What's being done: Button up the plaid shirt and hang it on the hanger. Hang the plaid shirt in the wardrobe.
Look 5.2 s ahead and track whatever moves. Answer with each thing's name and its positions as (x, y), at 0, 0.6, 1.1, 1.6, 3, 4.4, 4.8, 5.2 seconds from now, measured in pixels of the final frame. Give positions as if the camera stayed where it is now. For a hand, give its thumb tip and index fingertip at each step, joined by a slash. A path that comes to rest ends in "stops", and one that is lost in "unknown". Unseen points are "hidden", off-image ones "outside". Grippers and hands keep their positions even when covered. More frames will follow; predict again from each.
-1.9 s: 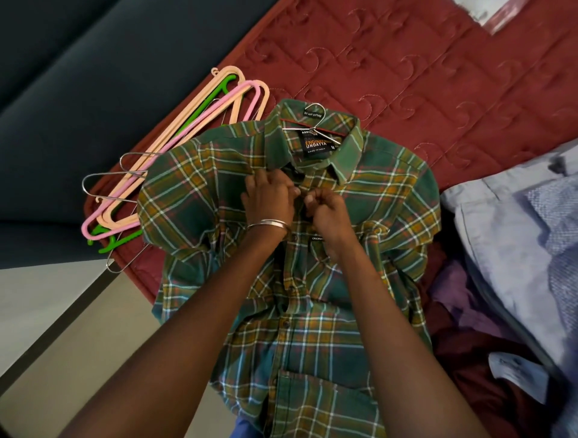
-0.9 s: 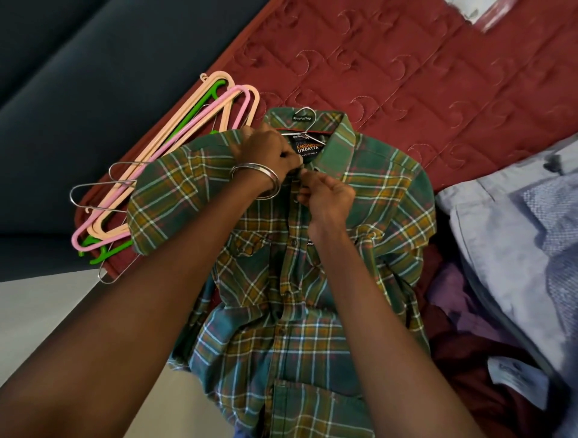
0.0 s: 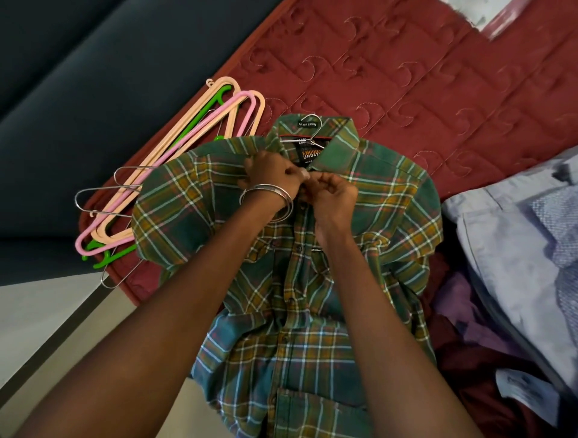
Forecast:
green plaid shirt: (295, 278) (294, 274) (293, 271) (287, 287) hidden hidden hidden hidden
metal wire hanger: (310, 139) (310, 139) (304, 133) (341, 82) hidden hidden hidden hidden
left hand: (304, 168)/(297, 175) (299, 170)/(296, 161) (257, 160)/(249, 119) (159, 150)/(145, 119) unknown
right hand: (305, 180)/(306, 180) (336, 176)/(326, 179) (296, 134)/(316, 126) (339, 81)/(355, 68) unknown

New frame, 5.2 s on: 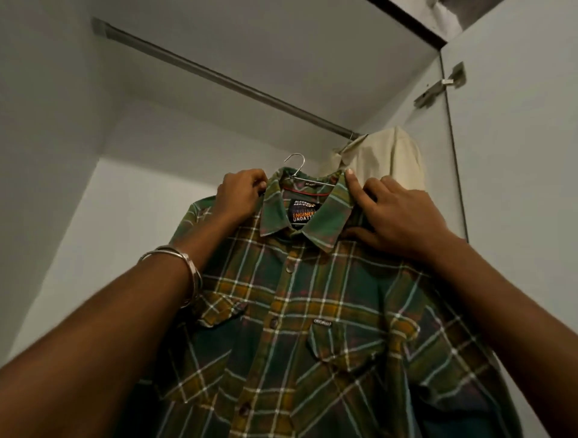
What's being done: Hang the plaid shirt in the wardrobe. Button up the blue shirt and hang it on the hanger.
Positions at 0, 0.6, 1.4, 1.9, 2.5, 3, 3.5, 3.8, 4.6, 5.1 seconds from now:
green plaid shirt: (284, 330) (308, 282) (332, 246) (333, 276) (320, 321) hidden hidden hidden hidden hidden
metal wire hanger: (294, 175) (308, 175) (330, 139) hidden hidden hidden hidden hidden hidden hidden
left hand: (263, 180)/(266, 184) (286, 181)/(281, 171) (285, 184)/(284, 170) (306, 241)/(309, 220) outside unknown
right hand: (341, 229)/(349, 166) (335, 196)/(341, 159) (344, 154)/(349, 128) (362, 195)/(375, 196) outside unknown

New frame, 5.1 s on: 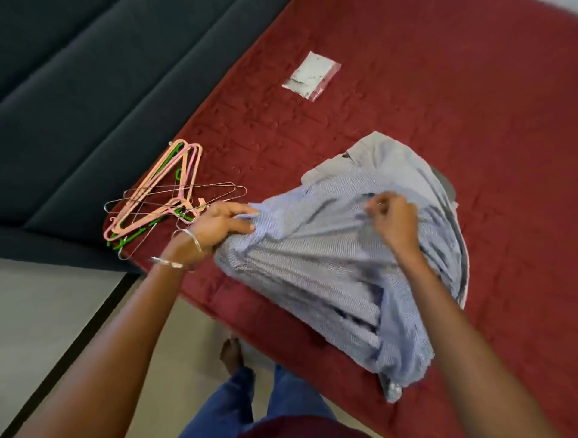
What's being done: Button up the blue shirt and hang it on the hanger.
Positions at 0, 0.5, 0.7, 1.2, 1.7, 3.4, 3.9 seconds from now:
blue patterned shirt: (348, 266) (234, 281) (252, 287) (120, 294) outside (128, 313) (225, 269)
left hand: (256, 232)/(267, 220) (74, 242)/(62, 251) (37, 273)/(43, 263) outside outside (4, 174)/outside (112, 184)/(114, 197)
right hand: (368, 204)/(370, 201) (243, 251)/(250, 258) (233, 212)/(246, 215) outside unknown

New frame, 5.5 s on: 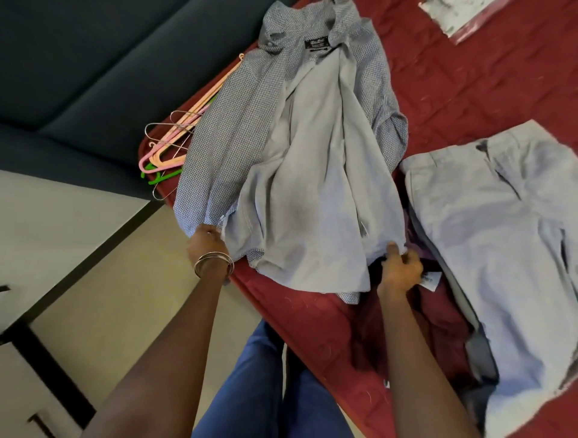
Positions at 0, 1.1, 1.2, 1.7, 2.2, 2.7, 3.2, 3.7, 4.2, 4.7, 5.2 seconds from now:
blue patterned shirt: (303, 158) (308, 177) (310, 177) (314, 182) (310, 200) stops
left hand: (210, 234)/(213, 230) (254, 281)/(257, 276) (265, 289)/(266, 281) (293, 296)/(295, 294) (305, 270)/(305, 269) (303, 275)/(303, 274) (305, 277)/(305, 273) (306, 274)/(305, 270) (306, 273)/(306, 269) (305, 273)/(304, 269) (305, 267)/(304, 265)
right hand: (389, 244)/(391, 247) (310, 285)/(308, 271) (329, 289)/(324, 270) (340, 324)/(333, 310) (324, 296)/(334, 281) (313, 309)/(330, 300) (327, 277)/(327, 289) (311, 276)/(310, 273) (312, 280)/(310, 275) (313, 280)/(308, 278) (307, 278)/(309, 277)

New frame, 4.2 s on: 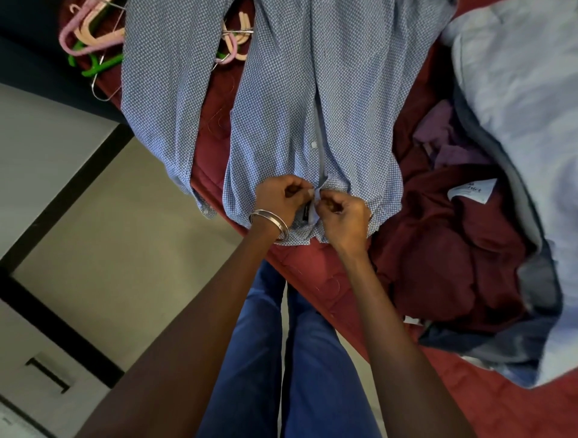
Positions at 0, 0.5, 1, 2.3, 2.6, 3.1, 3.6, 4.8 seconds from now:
blue patterned shirt: (313, 93) (314, 92) (315, 93) (314, 93) (314, 95) (314, 91) (311, 82) (302, 121)
left hand: (309, 191)/(309, 187) (308, 192)/(307, 188) (308, 185)/(307, 182) (298, 182)/(299, 162) (304, 181)/(297, 164) (262, 243)/(267, 221) (228, 190)/(223, 185) (284, 203)/(281, 203)
right hand: (318, 200)/(314, 194) (318, 200)/(313, 198) (311, 198)/(314, 196) (312, 193)/(309, 197) (324, 192)/(316, 197) (361, 226)/(359, 220) (358, 232)/(357, 203) (313, 207)/(327, 205)

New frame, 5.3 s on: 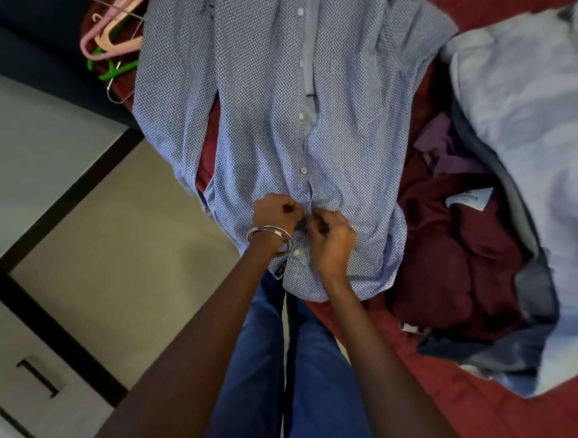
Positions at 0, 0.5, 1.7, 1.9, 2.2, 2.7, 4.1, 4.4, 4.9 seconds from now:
left hand: (301, 207)/(298, 210) (298, 208)/(298, 211) (284, 186)/(286, 184) (295, 168)/(298, 166) (294, 167)/(296, 169) (297, 169)/(294, 169) (302, 175)/(297, 159) (284, 132)/(288, 134) (306, 123)/(301, 124)
right hand: (309, 216)/(311, 208) (310, 217)/(304, 212) (321, 189)/(317, 196) (306, 177)/(317, 177) (308, 182)/(324, 180) (316, 169)/(315, 172) (308, 180)/(304, 176) (312, 133)/(319, 129) (333, 134)/(329, 141)

